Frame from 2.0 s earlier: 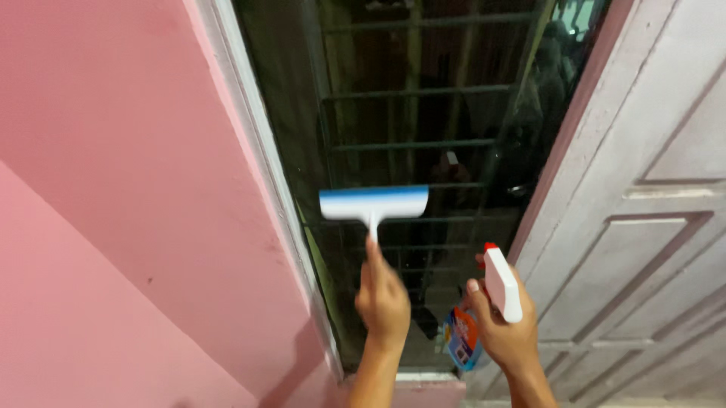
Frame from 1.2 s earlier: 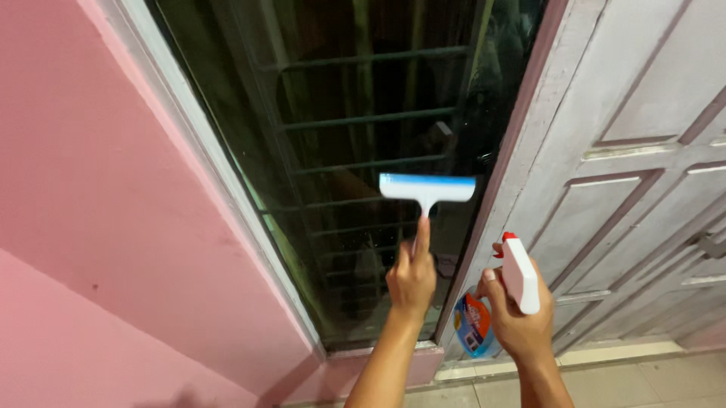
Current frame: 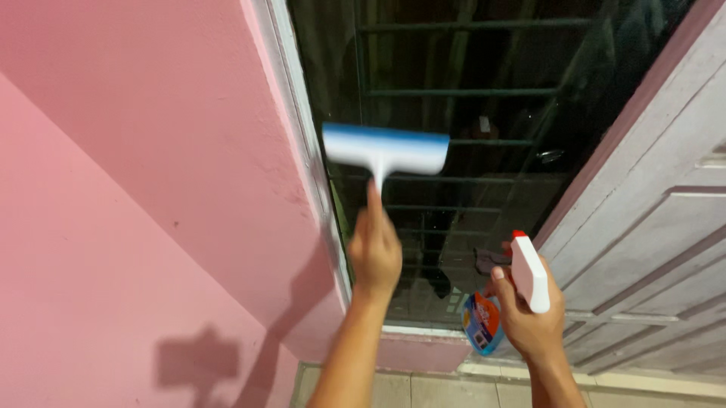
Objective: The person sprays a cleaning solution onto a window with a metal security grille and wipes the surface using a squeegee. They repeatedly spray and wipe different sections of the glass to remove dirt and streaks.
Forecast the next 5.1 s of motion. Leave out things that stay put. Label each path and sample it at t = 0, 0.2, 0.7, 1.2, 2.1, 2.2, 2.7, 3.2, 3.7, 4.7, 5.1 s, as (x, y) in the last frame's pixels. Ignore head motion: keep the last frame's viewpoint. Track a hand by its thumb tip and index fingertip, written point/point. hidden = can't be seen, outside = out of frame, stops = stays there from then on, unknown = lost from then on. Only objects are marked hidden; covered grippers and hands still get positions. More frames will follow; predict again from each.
white and blue squeegee: (381, 167) (370, 57) (384, 209) (381, 163) (443, 221) (439, 167) (459, 178) (528, 32) outside (399, 92) (382, 30)
spray bottle of blue glass cleaner: (501, 301) (498, 300) (495, 303) (499, 306) (514, 316) (519, 317) (540, 324) (540, 323) (529, 320) (479, 319) (481, 317)
left hand: (381, 216)/(369, 191) (372, 148)/(363, 106) (386, 251)/(375, 226) (383, 212)/(375, 180) (437, 258)/(431, 227) (440, 220)/(432, 188) (459, 220)/(454, 186) (504, 129)/(517, 76) (460, 71)/(464, 7) (393, 160)/(390, 117) (383, 119)/(370, 72)
right hand: (495, 271)/(506, 247) (496, 268)/(507, 242) (488, 272)/(499, 247) (494, 275)/(506, 249) (509, 284)/(519, 262) (514, 286)/(524, 263) (536, 291)/(546, 268) (538, 293)/(546, 268) (527, 292)/(536, 270) (468, 288)/(480, 264) (473, 290)/(484, 267)

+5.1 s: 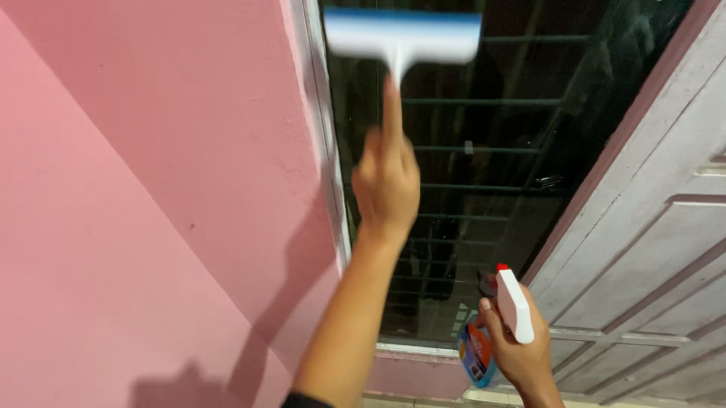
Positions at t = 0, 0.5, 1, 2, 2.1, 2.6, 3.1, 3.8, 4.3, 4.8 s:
white and blue squeegee: (398, 59) (392, 148) (410, 80) (406, 230) (401, 189) (391, 136) (410, 195) (391, 175) (423, 86) (430, 198)
spray bottle of blue glass cleaner: (491, 330) (491, 337) (494, 336) (501, 344) (499, 345) (501, 351) (497, 348) (500, 353) (511, 346) (522, 358)
left hand: (397, 138)/(388, 95) (389, 200)/(383, 168) (407, 156)/(400, 117) (402, 268)/(397, 243) (401, 233)/(394, 208) (386, 189)/(384, 158) (407, 242)/(400, 214) (389, 222)/(384, 192) (417, 157)/(412, 121) (428, 240)/(425, 212)
right hand: (483, 302)/(493, 280) (480, 307)/(489, 286) (484, 307)/(494, 284) (490, 315)/(499, 293) (489, 315)/(497, 295) (490, 321)/(497, 299) (485, 320)/(492, 297) (486, 324)/(495, 301) (500, 317)/(509, 292) (508, 328)/(516, 307)

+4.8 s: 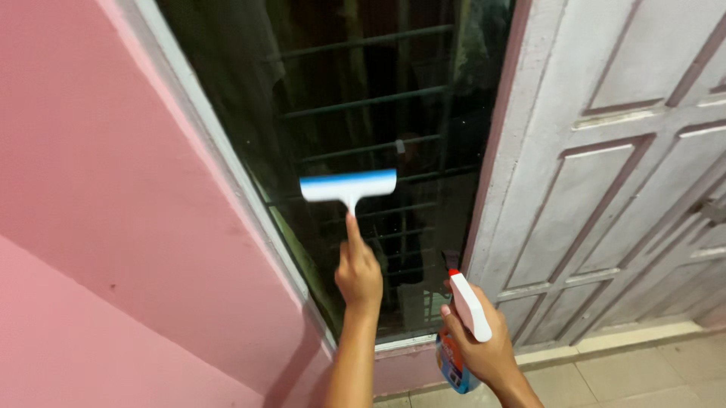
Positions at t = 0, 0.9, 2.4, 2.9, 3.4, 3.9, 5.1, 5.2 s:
white and blue squeegee: (351, 197) (313, 141) (413, 71) (417, 83) (457, 66) (376, 90) (380, 147) (393, 212)
spray bottle of blue glass cleaner: (461, 335) (484, 302) (481, 302) (492, 282) (491, 237) (481, 229) (469, 266) (464, 276)
left hand: (358, 239)/(347, 212) (326, 194)/(312, 161) (340, 107)/(407, 77) (342, 112)/(408, 87) (379, 104)/(444, 69) (303, 131)/(364, 98) (374, 201)/(378, 166) (381, 246)/(385, 213)
right hand: (444, 309)/(449, 287) (481, 274)/(487, 250) (477, 273)/(480, 253) (487, 251)/(492, 230) (479, 206)/(483, 192) (467, 195)/(469, 182) (470, 227)/(473, 211) (464, 237)/(467, 220)

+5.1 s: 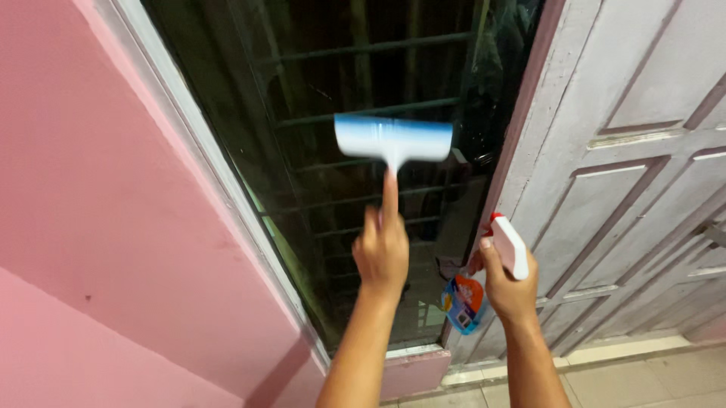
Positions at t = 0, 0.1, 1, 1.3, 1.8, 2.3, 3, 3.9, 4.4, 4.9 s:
white and blue squeegee: (392, 156) (403, 223) (315, 174) (320, 205) (328, 243) (402, 274) (426, 262) (452, 255) (467, 281) (428, 241)
spray bottle of blue glass cleaner: (481, 282) (475, 292) (445, 303) (443, 308) (442, 311) (406, 300) (397, 299) (382, 304) (380, 307) (331, 315)
left hand: (384, 212)/(389, 177) (389, 257)/(395, 224) (329, 225)/(308, 196) (290, 102)/(261, 51) (338, 280)/(322, 268) (398, 314)/(407, 316) (412, 299)/(414, 289) (380, 295)/(388, 292) (390, 286)/(355, 251) (327, 293)/(316, 255)
right hand: (483, 241)/(486, 224) (477, 252)/(479, 234) (442, 271)/(442, 252) (439, 276)/(438, 257) (438, 277)/(437, 261) (409, 262)/(398, 243) (430, 293)/(421, 278) (431, 312)/(419, 314) (419, 334)/(411, 318) (413, 313)/(419, 288)

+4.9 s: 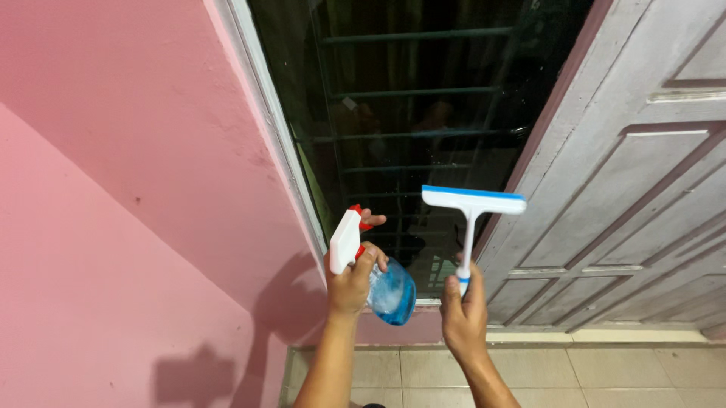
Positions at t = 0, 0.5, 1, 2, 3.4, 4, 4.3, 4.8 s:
white and blue squeegee: (472, 212) (490, 49) (454, 166) (433, 221) outside outside (356, 32) (433, 86)
spray bottle of blue glass cleaner: (374, 272) (355, 270) (350, 269) (343, 265) (317, 268) stops
left hand: (372, 251)/(364, 214) (358, 251)/(358, 207) (362, 244)/(362, 217) (359, 233)/(355, 211) (333, 229)/(326, 206) stops
right hand: (450, 279)/(456, 257) (475, 149)/(502, 104) (439, 223)/(459, 195) (429, 265)/(443, 237) (384, 54)/outside (420, 66)/(456, 11) (357, 121)/(368, 73) (417, 171)/(437, 129)

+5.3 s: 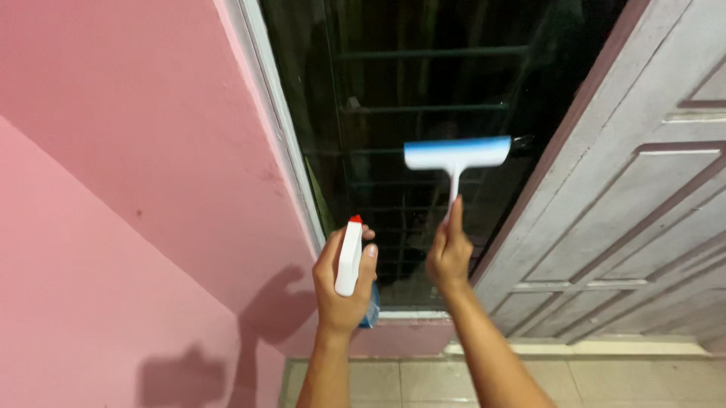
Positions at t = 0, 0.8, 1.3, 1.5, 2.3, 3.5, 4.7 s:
white and blue squeegee: (455, 168) (448, 149) (488, 129) (533, 42) outside (438, 151) (413, 213)
spray bottle of blue glass cleaner: (357, 281) (364, 282) (365, 286) (366, 285) (365, 290) (356, 292) (336, 289)
left hand: (372, 247)/(364, 225) (379, 251)/(371, 228) (381, 255)/(375, 233) (382, 254)/(376, 231) (382, 258)/(376, 236) (372, 259)/(367, 239) (346, 250)/(343, 238)
right hand: (443, 224)/(461, 197) (447, 200)/(442, 210) (483, 196)/(470, 207) (518, 135)/(498, 154) (541, 91)/(518, 112) (430, 205)/(427, 214) (431, 261)/(430, 267)

